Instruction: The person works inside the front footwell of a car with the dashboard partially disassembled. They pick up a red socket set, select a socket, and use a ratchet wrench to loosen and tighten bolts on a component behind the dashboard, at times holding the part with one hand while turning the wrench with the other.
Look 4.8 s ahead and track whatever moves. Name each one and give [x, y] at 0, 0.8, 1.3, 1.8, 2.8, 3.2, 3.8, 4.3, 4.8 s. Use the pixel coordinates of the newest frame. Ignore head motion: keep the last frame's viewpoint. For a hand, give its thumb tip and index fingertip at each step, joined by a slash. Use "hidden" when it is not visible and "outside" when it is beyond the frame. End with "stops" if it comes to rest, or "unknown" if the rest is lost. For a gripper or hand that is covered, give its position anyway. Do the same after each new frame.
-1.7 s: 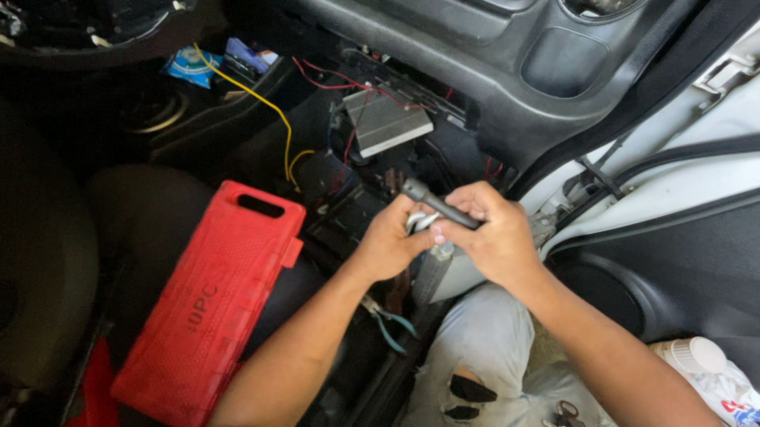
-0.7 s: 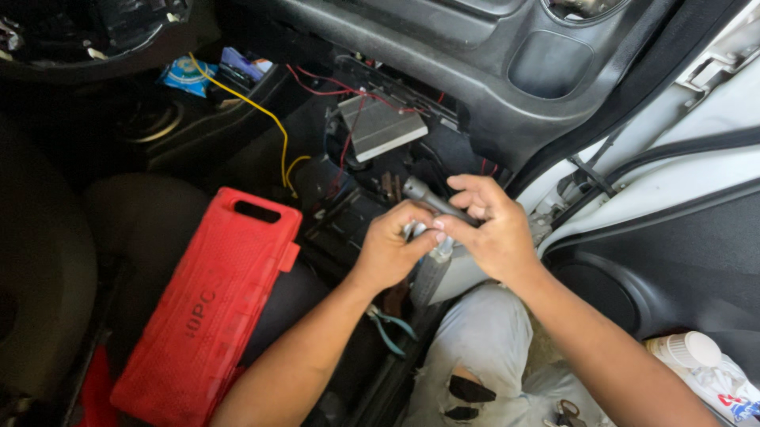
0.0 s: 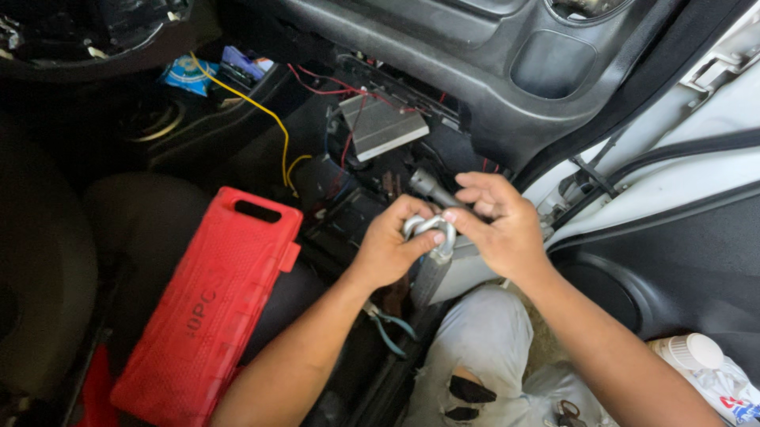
dark socket with extension bar: [446, 198] [469, 199] [470, 203] [469, 213] [474, 218] [481, 216] [494, 184] [485, 208] [496, 217]
aluminium core with curved pipes: [457, 268] [462, 263] [463, 264] [461, 264] [462, 266] [463, 266] [470, 260] [470, 268] [489, 272]
left hand: [441, 235]/[432, 221] [441, 232]/[438, 218] [442, 233]/[439, 218] [444, 235]/[439, 218] [446, 239]/[441, 222] [450, 244]/[443, 225] [458, 249]/[453, 229] [458, 255]/[456, 222] [461, 257]/[470, 231]
right hand: [449, 217]/[461, 180] [472, 218]/[484, 191] [473, 220]/[484, 192] [476, 233]/[480, 219] [480, 241]/[480, 223] [486, 230]/[492, 214] [484, 193]/[488, 155] [472, 231]/[475, 202] outside

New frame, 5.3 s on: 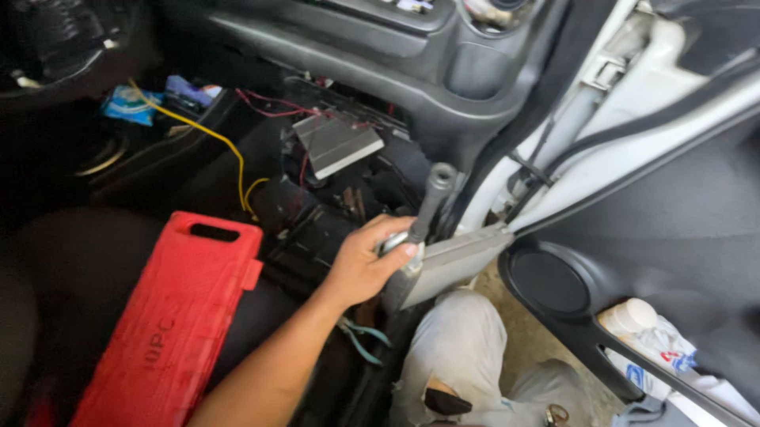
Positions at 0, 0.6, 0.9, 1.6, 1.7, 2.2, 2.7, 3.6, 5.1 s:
dark socket with extension bar: [430, 205] [446, 209] [447, 205] [436, 203] [431, 199] [440, 211] [437, 216] [415, 192] [416, 210]
ratchet wrench: hidden [574, 236] [575, 216] [540, 181] [564, 211] [559, 167] [549, 164] [541, 184] [508, 177]
aluminium core with curved pipes: [444, 263] [448, 266] [446, 258] [443, 254] [442, 253] [445, 260] [445, 262] [437, 257] [436, 247]
right hand: [429, 413]/[445, 411] [552, 195]/[525, 202] [528, 190]/[513, 202] [458, 131]/[514, 199] [459, 122]/[501, 203] [467, 150]/[534, 186] [466, 158]/[502, 187] [442, 121]/[420, 119] [459, 195]/[444, 135]

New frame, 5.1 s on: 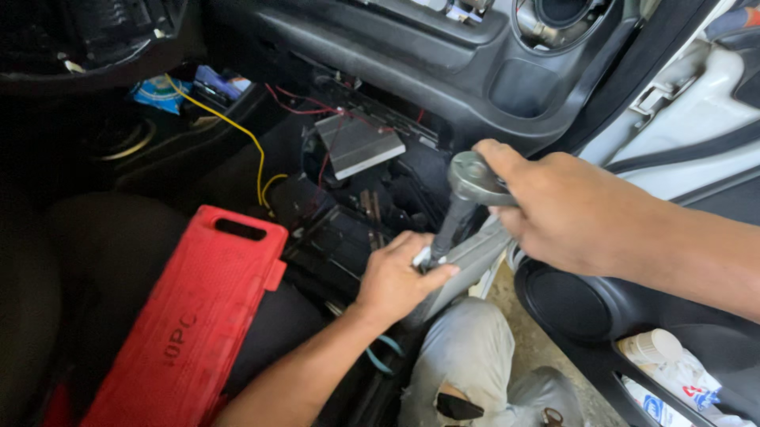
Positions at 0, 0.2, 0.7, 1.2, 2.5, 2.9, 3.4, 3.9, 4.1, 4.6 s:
dark socket with extension bar: [451, 227] [462, 231] [457, 242] [454, 233] [461, 232] [459, 231] [465, 234] [468, 236] [461, 246] [458, 238]
ratchet wrench: [552, 202] [565, 209] [573, 229] [590, 281] [448, 397] hidden hidden hidden hidden hidden
aluminium core with curved pipes: [463, 263] [468, 263] [470, 278] [462, 276] [473, 273] [472, 270] [469, 274] [469, 278] stops
left hand: [454, 268]/[437, 236] [459, 272]/[446, 244] [458, 281]/[451, 251] [453, 274]/[446, 246] [448, 274]/[448, 253] [448, 275]/[446, 253] [444, 274]/[446, 253] [447, 274]/[453, 252] [451, 279]/[452, 255] [448, 276]/[447, 253]
right hand: [499, 216]/[487, 152] [521, 229]/[499, 155] [500, 242]/[496, 196] [499, 245]/[522, 223] [448, 401]/[454, 380] [471, 366]/[471, 321] [474, 233]/[485, 205] [472, 245]/[479, 223] [491, 252]/[488, 238] [481, 262]/[441, 227]

